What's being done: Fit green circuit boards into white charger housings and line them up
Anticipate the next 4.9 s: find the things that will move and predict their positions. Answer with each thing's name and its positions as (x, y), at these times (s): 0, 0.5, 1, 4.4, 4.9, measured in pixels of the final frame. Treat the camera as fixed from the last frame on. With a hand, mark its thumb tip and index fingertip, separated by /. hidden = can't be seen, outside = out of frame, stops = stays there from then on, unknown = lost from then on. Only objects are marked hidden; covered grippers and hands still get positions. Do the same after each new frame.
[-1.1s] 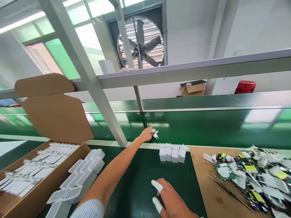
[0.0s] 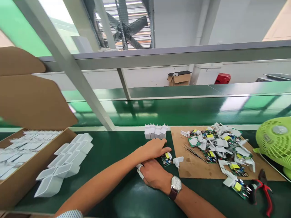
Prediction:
open cardboard box of chargers: (27, 157) (27, 157) (27, 157) (21, 171) (20, 169)
green circuit board with plug cap: (167, 159) (168, 164) (156, 167) hidden hidden
left hand: (170, 151)/(167, 148) (73, 163)/(72, 157) (96, 166)/(98, 158) (19, 201)/(12, 204) (19, 195)/outside
right hand: (142, 173)/(137, 167) (147, 172)/(139, 165) (166, 169)/(158, 162) unknown

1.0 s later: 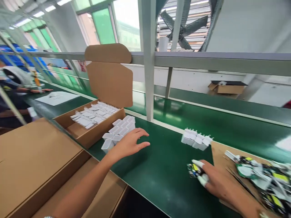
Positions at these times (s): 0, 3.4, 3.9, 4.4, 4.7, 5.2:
open cardboard box of chargers: (92, 120) (98, 123) (97, 122) (99, 118) stops
green circuit board with plug cap: (196, 171) hidden hidden hidden (189, 164) (189, 165)
left hand: (149, 142)/(149, 137) (98, 141)/(93, 141) (99, 138)/(88, 142) (104, 122)/(99, 123) (159, 138)/(158, 134) (127, 133)/(124, 129)

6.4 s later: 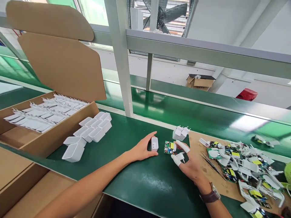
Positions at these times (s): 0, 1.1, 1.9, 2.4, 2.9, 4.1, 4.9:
green circuit board with plug cap: (170, 148) (162, 145) (163, 145) (153, 154) (156, 148) (156, 146) (164, 139)
white charger housing: (155, 144) (152, 146) (154, 146) (155, 149) (155, 151) (153, 149) (158, 148)
left hand: (157, 155)/(156, 132) (154, 149)/(155, 131) (156, 151)/(157, 133) (161, 162)/(162, 148) (160, 163)/(154, 133) (155, 150)/(155, 132) (161, 157)/(159, 137)
right hand: (175, 155)/(176, 141) (168, 154)/(165, 139) (169, 155)/(165, 138) unknown

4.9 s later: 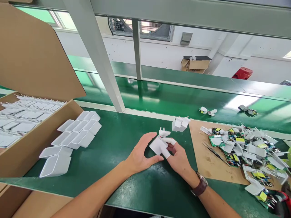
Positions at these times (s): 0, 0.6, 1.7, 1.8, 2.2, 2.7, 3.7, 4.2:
white charger housing: (157, 145) (157, 147) (171, 122) stops
green circuit board with plug cap: (205, 111) (205, 111) (205, 111) (205, 111) (201, 102) (182, 95) (155, 170) (163, 156)
white charger housing: (94, 127) (94, 127) (94, 127) (94, 127) (94, 127) (94, 127) (94, 127) (95, 138)
left hand: (161, 157)/(157, 135) (161, 153)/(161, 150) (179, 102)/(174, 105) (185, 104)/(180, 103) (191, 107)/(190, 102) (168, 91)/(167, 97) (93, 144)/(93, 147) (100, 144)/(94, 150)
right hand: (161, 147)/(160, 142) (155, 157)/(158, 134) (177, 137)/(174, 127) (164, 145)/(160, 140) (163, 145)/(160, 144) (166, 142)/(163, 137) (160, 172)/(153, 162) (168, 160)/(161, 146)

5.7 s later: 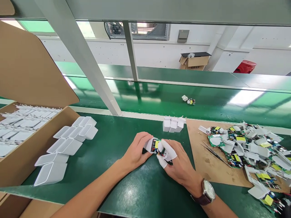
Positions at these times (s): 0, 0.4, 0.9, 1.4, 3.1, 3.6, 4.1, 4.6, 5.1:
green circuit board with plug cap: (156, 146) (157, 147) (158, 149) (150, 146) hidden hidden hidden hidden hidden
white charger housing: (149, 145) (150, 146) (151, 149) (150, 149) (146, 144) (147, 142) (152, 145) (156, 148) (154, 153)
green circuit board with plug cap: (189, 101) (189, 101) (189, 101) (189, 101) (160, 95) (191, 99) (206, 133) (202, 135) (202, 135)
left hand: (153, 150)/(154, 138) (154, 150)/(155, 138) (157, 154)/(157, 140) (152, 149)/(154, 132) (169, 100)/(169, 94) (197, 106)/(201, 98) (208, 134)/(213, 122) (156, 160)/(151, 132) (158, 161)/(154, 143)
right hand: (164, 155)/(160, 141) (165, 155)/(161, 141) (161, 157)/(159, 144) (161, 156)/(153, 147) (154, 157)/(154, 152) (153, 156)/(156, 149) (159, 153)/(156, 145) (160, 150)/(155, 144) (157, 149)/(150, 152)

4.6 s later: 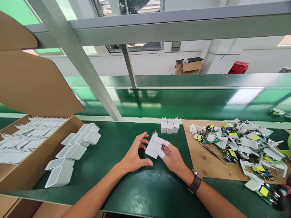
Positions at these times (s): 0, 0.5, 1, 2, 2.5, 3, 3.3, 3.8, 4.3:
white charger housing: (154, 147) (153, 152) (155, 148) (154, 151) (152, 137) (158, 122) (158, 125) stops
green circuit board with plug cap: (198, 134) (198, 134) (198, 134) (198, 134) (198, 134) (198, 134) (194, 128) (196, 135) (166, 151)
white charger housing: (93, 137) (93, 137) (93, 137) (93, 137) (93, 137) (93, 137) (93, 137) (81, 142) (136, 143)
left hand: (153, 158)/(148, 133) (156, 159)/(151, 142) (146, 150)/(147, 144) (154, 156)/(159, 152) (155, 142)/(153, 139) (164, 127)/(160, 123) (155, 127)/(152, 120) (85, 142)/(82, 140) (134, 149)/(132, 151)
right hand: (157, 148)/(153, 144) (154, 148)/(148, 151) (153, 157)/(161, 137) (153, 162)/(157, 136) (154, 160)/(156, 135) (179, 131)/(183, 119) (196, 132)/(192, 129) (201, 138)/(198, 140) (164, 157)/(163, 143)

